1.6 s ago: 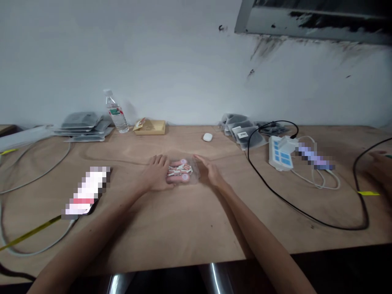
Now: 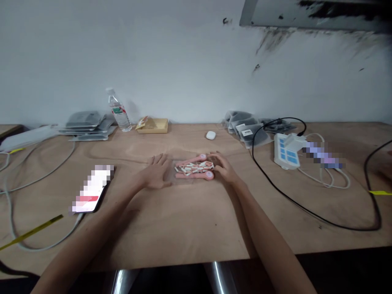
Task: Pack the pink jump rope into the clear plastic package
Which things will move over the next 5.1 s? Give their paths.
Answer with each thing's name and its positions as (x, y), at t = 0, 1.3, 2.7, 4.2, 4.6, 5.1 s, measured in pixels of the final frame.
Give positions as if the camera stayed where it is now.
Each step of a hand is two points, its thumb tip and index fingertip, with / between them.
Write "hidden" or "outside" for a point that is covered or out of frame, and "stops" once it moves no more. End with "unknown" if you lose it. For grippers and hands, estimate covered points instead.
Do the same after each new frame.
pink and white beaded jump rope: (195, 167) (200, 165) (184, 174) stops
clear plastic package: (178, 170) (163, 151) (180, 147) stops
left hand: (173, 183)/(172, 160) (162, 159)/(161, 155) (178, 185)/(180, 166) (176, 182)/(175, 165) stops
right hand: (209, 165)/(206, 159) (201, 174)/(198, 159) (189, 175)/(186, 161) (193, 187)/(190, 163) stops

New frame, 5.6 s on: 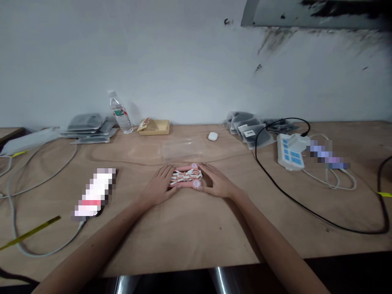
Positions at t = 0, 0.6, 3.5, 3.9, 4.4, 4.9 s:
left hand: (180, 186)/(178, 168) (183, 185)/(184, 169) (188, 186)/(198, 185) (187, 181)/(196, 183) (190, 189)/(197, 187) (192, 184)/(195, 186)
right hand: (197, 188)/(194, 164) (197, 188)/(194, 165) (187, 150)/(170, 162) (192, 148)/(178, 163) (182, 161)/(172, 163) (182, 159)/(172, 157)

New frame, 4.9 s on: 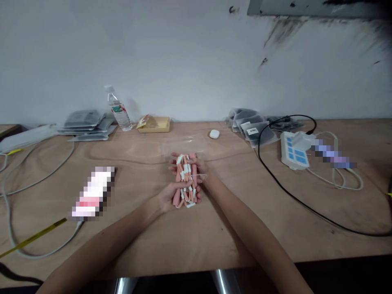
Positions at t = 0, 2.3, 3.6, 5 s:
left hand: (193, 183)/(197, 185) (192, 185)/(197, 184) (179, 185)/(181, 171) (188, 185)/(185, 168)

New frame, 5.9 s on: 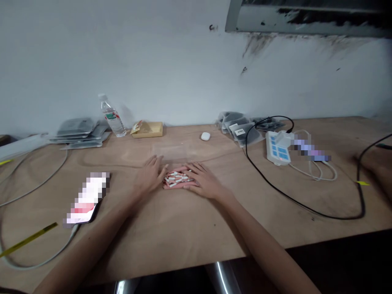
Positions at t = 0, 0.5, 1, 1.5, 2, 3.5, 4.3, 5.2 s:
pink and white beaded jump rope: (179, 178) (194, 177) (193, 176) (191, 172) (184, 173) (181, 175) (175, 176) (173, 174)
clear plastic package: (175, 154) (160, 164) (159, 171) (166, 174) (170, 174) stops
left hand: (165, 166)/(163, 157) (160, 164)/(156, 162) (162, 173)/(162, 159) (175, 187)/(170, 162) (184, 186)/(176, 163) (176, 189)/(175, 165) unknown
right hand: (184, 188)/(179, 171) (197, 184)/(192, 169) (195, 188)/(192, 163) (193, 181)/(193, 162) (194, 169)/(190, 159) (196, 184)/(193, 164) (187, 186)/(185, 166) (192, 178)/(187, 170)

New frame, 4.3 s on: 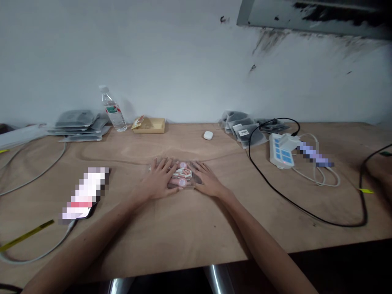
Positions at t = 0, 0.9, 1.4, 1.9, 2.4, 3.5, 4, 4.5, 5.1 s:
clear plastic package: (172, 174) (173, 172) (173, 172) (174, 171) (174, 171) (179, 174) (184, 175) stops
right hand: (187, 185)/(186, 165) (193, 177)/(188, 169) (195, 170)/(191, 164) (197, 169)/(193, 169) (186, 184)/(187, 164) (194, 174)/(192, 163) (196, 173)/(192, 164) (200, 176)/(194, 163) (198, 173)/(194, 163)

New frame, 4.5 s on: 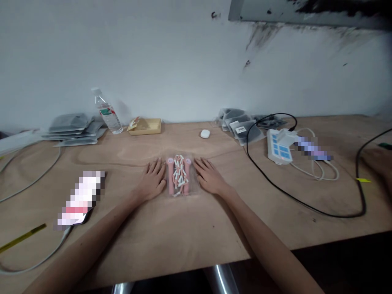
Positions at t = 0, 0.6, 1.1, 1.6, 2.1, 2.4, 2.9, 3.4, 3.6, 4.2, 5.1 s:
pink and white beaded jump rope: (179, 176) (179, 176) (179, 176) (179, 176) (180, 175) (176, 170) (173, 170) (171, 173) (170, 173) (171, 174) (184, 172)
clear plastic package: (181, 176) (181, 176) (181, 176) (181, 176) (181, 175) (177, 171) (173, 171) (171, 173) stops
right hand: (198, 175)/(192, 163) (196, 172)/(191, 163) (198, 172)/(193, 162) (198, 173)/(193, 162) (199, 173)/(194, 161) (197, 172)/(197, 159) (191, 181)/(186, 171) (188, 187)/(186, 166) (187, 188)/(187, 166) (190, 177)/(184, 167) (200, 170)/(199, 170)

